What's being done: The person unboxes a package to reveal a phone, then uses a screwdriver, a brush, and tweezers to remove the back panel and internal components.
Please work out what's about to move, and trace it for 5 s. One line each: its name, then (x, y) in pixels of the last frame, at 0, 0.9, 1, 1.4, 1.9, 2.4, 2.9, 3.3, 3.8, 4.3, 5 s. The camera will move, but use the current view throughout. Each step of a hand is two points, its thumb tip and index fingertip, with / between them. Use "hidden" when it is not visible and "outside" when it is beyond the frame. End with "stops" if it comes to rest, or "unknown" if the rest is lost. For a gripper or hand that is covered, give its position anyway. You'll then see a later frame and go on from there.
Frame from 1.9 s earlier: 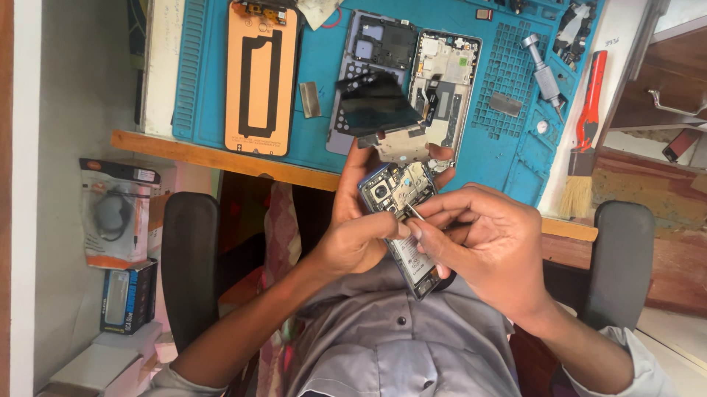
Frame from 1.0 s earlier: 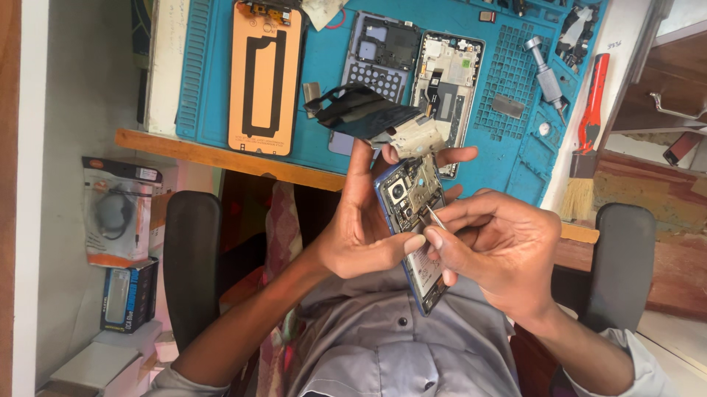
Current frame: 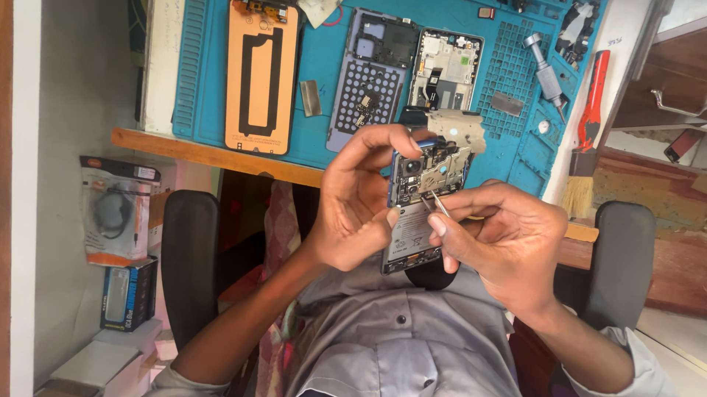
opened blue smartphone with white battery: (420, 210) (415, 198) (417, 196) (417, 193) (417, 191) (418, 192) (426, 204) (433, 209) (435, 220) (430, 223) (418, 207)
metal tweezers: (445, 211) (449, 226) (454, 225) (470, 223) (499, 214) (494, 209) hidden hidden hidden hidden (525, 140)
phone motherboard with attached black film flap: (433, 173) (429, 158) (430, 157) (427, 152) (425, 145) (426, 144) (439, 158) (447, 166) (451, 179) (445, 181) (434, 162)
left hand: (397, 213)/(408, 158) (394, 191)/(380, 117) (396, 189)/(379, 115) (393, 186)/(376, 119) (392, 181)/(374, 115) (396, 175)/(381, 109) (410, 190)/(407, 118) (414, 198)/(416, 122) (421, 212)/(429, 123) (418, 213)/(433, 129) (407, 192)/(412, 112)
right hand: (440, 221)/(445, 201) (437, 216)/(449, 181) (436, 213)/(446, 185) (444, 200)/(452, 179) (445, 193)/(454, 177) (460, 191)/(471, 168) (468, 177)/(484, 146) (446, 195)/(471, 158) (453, 202)/(473, 160) (451, 204)/(467, 167) (510, 140)/(518, 97)

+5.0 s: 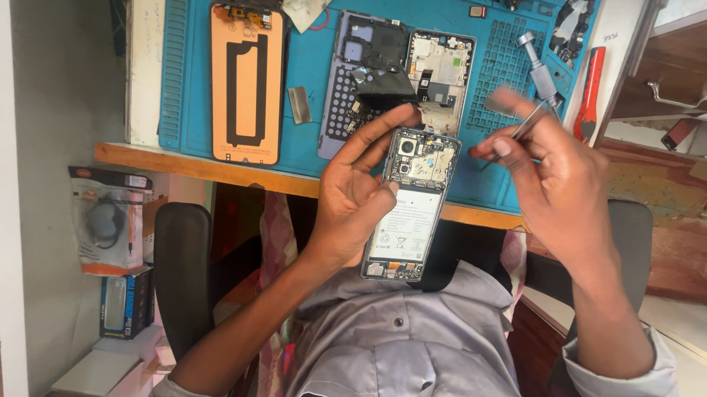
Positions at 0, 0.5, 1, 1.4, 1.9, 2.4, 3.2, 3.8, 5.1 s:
opened blue smartphone with white battery: (411, 205) (415, 205) (416, 208) (415, 207) (413, 208) (413, 210) (414, 213) (415, 213) (431, 229)
metal tweezers: (516, 135) (471, 153) (481, 154) (455, 155) (441, 146) (443, 148) (445, 148) (445, 153) (521, 186)
phone motherboard with attached black film flap: (425, 160) (431, 163) (431, 166) (428, 165) (428, 165) (430, 170) (435, 171) (436, 173) (454, 193)
left hand: (399, 190)/(402, 110) (405, 193)/(413, 116) (410, 192)/(420, 118) (408, 194)/(420, 116) (409, 194)/(421, 116) (409, 200)/(428, 121) (409, 197)/(427, 116) (409, 202)/(425, 111) (415, 209)/(423, 120)
right hand: (501, 136)/(508, 92) (478, 159)/(482, 149) (477, 154)/(482, 144) (466, 162)/(470, 153) (470, 160)/(464, 141) (490, 161)/(460, 144) (500, 161)/(467, 146) (497, 164)/(463, 152) (500, 183)/(513, 162)

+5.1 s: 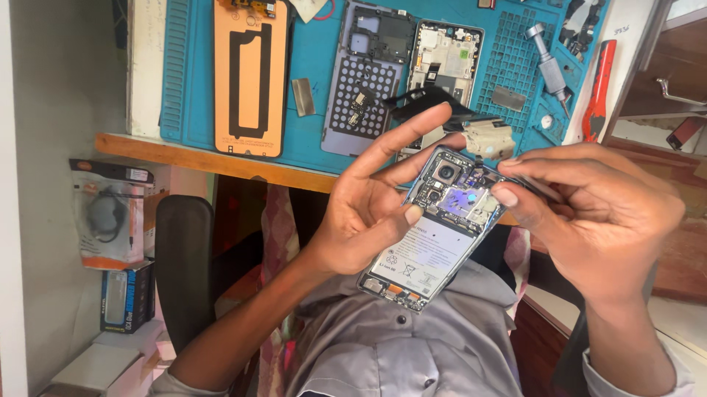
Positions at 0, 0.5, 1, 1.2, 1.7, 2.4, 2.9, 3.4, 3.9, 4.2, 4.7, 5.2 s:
opened blue smartphone with white battery: (434, 228) (438, 233) (427, 229) (426, 216) (416, 205) (422, 205) (419, 204) (419, 204) (419, 203) (419, 202) (416, 198) (415, 193)
metal tweezers: (526, 185) (537, 145) (532, 168) (561, 156) (484, 203) (503, 170) (498, 157) (511, 152) (497, 180) (501, 156) (483, 163) (484, 150)
phone motherboard with attached black film flap: (458, 192) (467, 199) (454, 184) (449, 167) (425, 152) (435, 164) (432, 161) (430, 159) (430, 158) (429, 156) (423, 152) (422, 145)
left hand: (418, 208)/(428, 118) (422, 217)/(435, 121) (419, 191)/(435, 126) (409, 173)/(432, 122) (390, 155)/(406, 113) (404, 170)/(423, 128) (399, 164)/(422, 126) (397, 161)/(418, 125) (393, 163)/(413, 124) (393, 161)/(411, 122) (386, 157)/(404, 119) (388, 149)/(405, 109)
right hand: (505, 182)/(518, 161) (515, 178)/(532, 126) (494, 168)/(542, 106) (504, 153)/(554, 105) (453, 197)/(457, 179) (466, 178)/(469, 160) (465, 171)/(469, 161) (468, 175)/(469, 155) (455, 197)/(468, 183) (464, 167)/(476, 142) (453, 171)/(457, 156) (454, 162)/(455, 145)

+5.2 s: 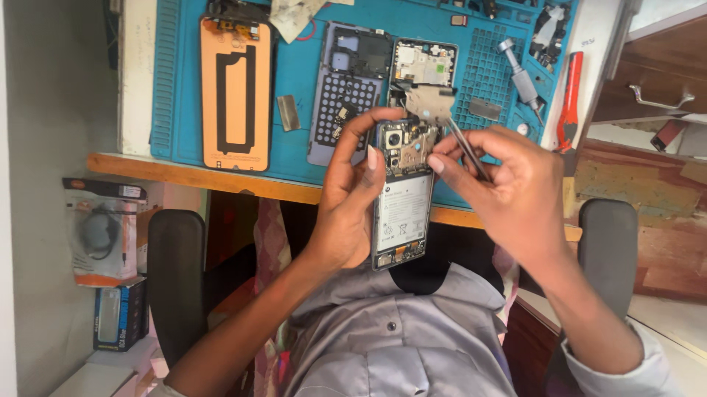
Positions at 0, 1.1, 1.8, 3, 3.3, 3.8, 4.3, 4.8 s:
opened blue smartphone with white battery: (403, 194) (404, 177) (404, 179) (400, 179) stops
metal tweezers: (468, 151) (486, 138) (484, 139) (457, 144) (452, 139) (459, 145) (449, 139) (451, 150)
phone motherboard with attached black film flap: (408, 148) (407, 124) (408, 125) (404, 126) (406, 129) (406, 127) (404, 128) (400, 123)
left hand: (375, 152)/(391, 114) (371, 123)/(391, 84) (369, 123)/(391, 88) (363, 124)/(385, 90) (367, 124)/(390, 93) (367, 122)/(390, 91) (362, 122)/(387, 92) (362, 122)/(379, 87)
right hand: (440, 163)/(441, 147) (449, 146)/(458, 118) (453, 145)/(458, 124) (433, 155)/(445, 131) (444, 153)/(443, 132) (442, 151)/(447, 132) (467, 154)/(442, 137) (456, 149)/(449, 131)

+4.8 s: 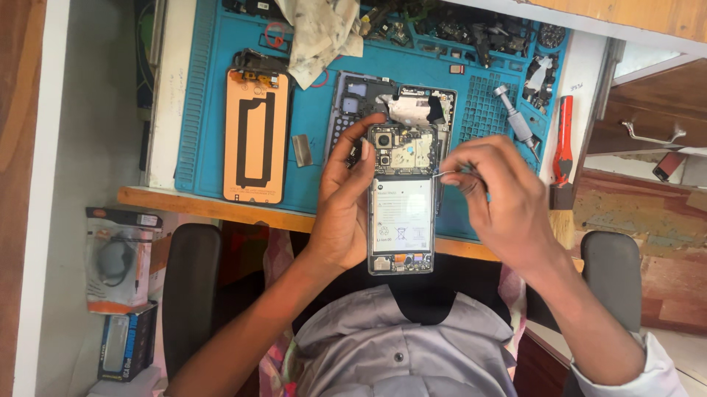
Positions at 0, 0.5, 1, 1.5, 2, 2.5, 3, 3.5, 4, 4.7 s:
opened blue smartphone with white battery: (402, 200) (402, 199) (398, 197) (401, 198) (402, 199) (423, 179) (423, 181) (420, 185) (431, 197) (429, 200)
metal tweezers: (451, 173) (445, 186) (440, 199) (429, 196) (420, 190) (430, 178) (430, 180) (484, 169) (484, 174) (476, 177)
left hand: (369, 149)/(384, 119) (406, 179)/(378, 119) (394, 178)/(376, 117) (390, 184)/(383, 119) (387, 183)/(381, 120) (406, 181)/(374, 126) (411, 179)/(390, 121) (399, 181)/(373, 118) (389, 196)/(375, 140) (385, 196)/(370, 186)
right hand: (456, 173)/(448, 157) (437, 178)/(446, 164) (432, 201)/(434, 184) (427, 208)/(434, 200) (416, 205)/(422, 197) (428, 192)/(432, 180) (429, 193)/(434, 177) (441, 206)/(451, 171) (451, 206)/(453, 177) (445, 210)/(445, 179)

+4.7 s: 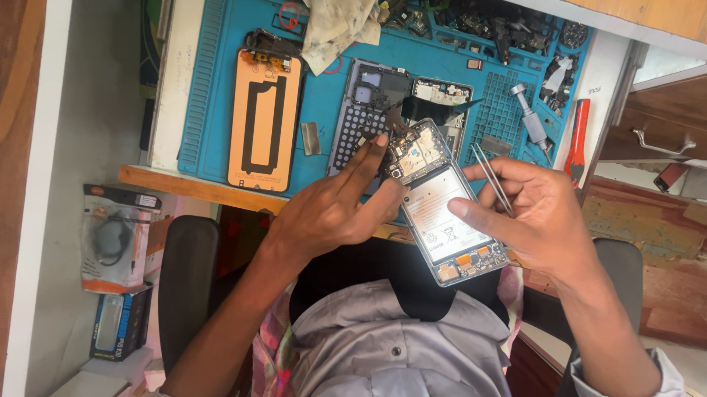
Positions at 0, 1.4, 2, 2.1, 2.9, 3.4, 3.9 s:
left hand: (398, 193)/(383, 183) (391, 165)/(387, 146) (389, 160)/(387, 139) (379, 161)/(385, 142) (402, 188)/(393, 134) (398, 188)/(393, 147) (398, 193)/(419, 158)

